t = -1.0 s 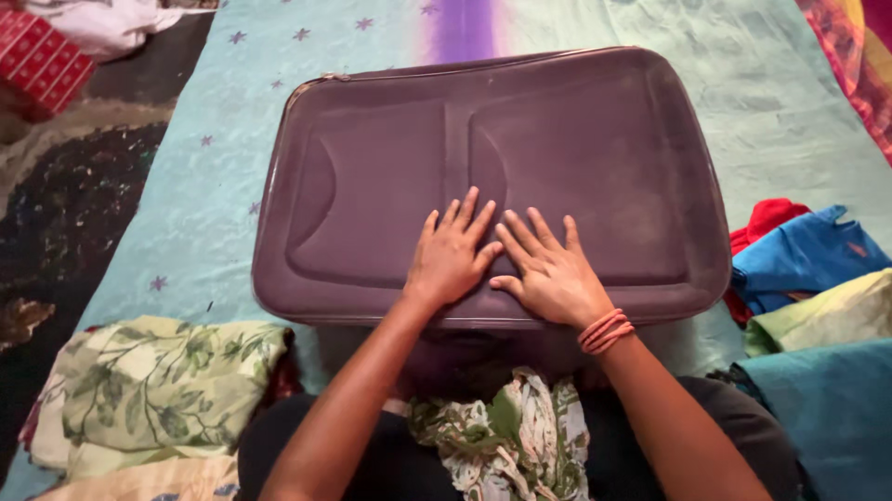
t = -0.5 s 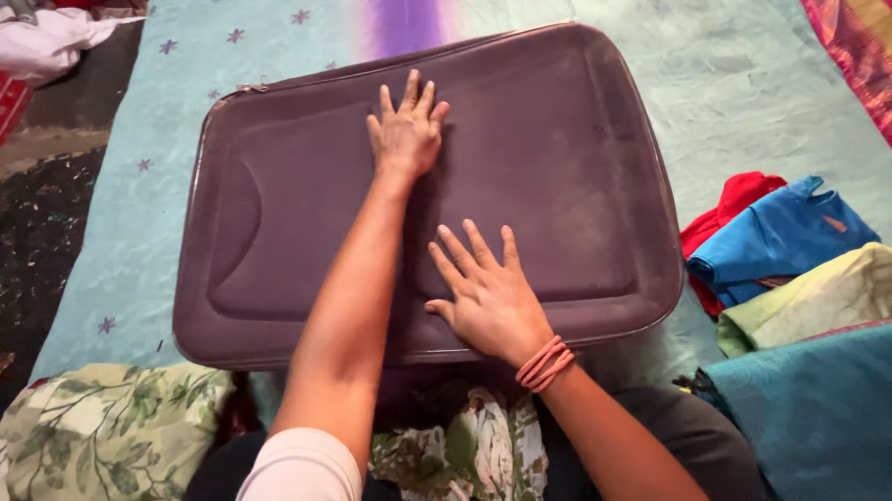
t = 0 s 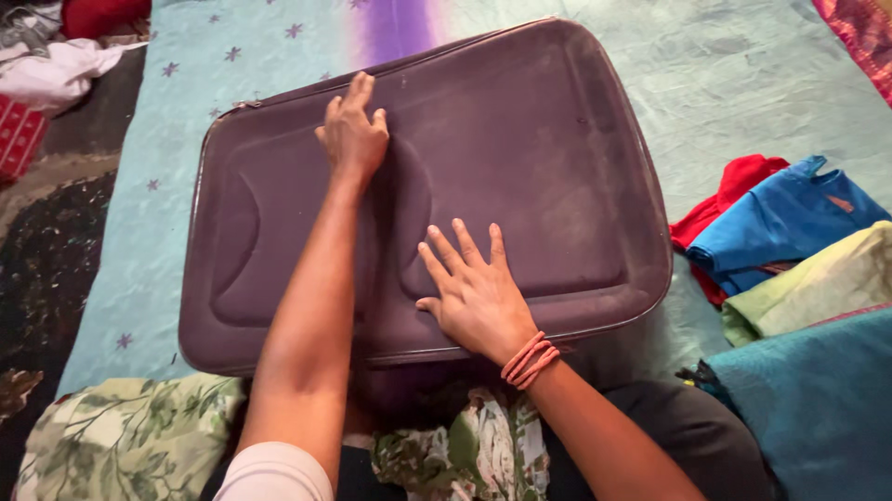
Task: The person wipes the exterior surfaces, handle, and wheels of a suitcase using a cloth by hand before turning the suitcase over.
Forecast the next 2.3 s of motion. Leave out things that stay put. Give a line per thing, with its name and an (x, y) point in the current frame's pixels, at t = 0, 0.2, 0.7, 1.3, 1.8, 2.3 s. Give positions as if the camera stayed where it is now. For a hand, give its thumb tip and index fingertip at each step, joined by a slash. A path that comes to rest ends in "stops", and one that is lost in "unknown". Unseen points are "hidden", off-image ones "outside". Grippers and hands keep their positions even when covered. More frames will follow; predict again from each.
left hand: (384, 114)/(369, 78) (412, 116)/(407, 95) (415, 111)/(382, 77) (148, 237)/(107, 248) (208, 283)/(185, 286) (346, 348)/(329, 314)
right hand: (417, 305)/(424, 244) (420, 305)/(427, 245) (422, 302)/(431, 242) (426, 300)/(432, 242) (422, 306)/(432, 261) (417, 337)/(420, 299)

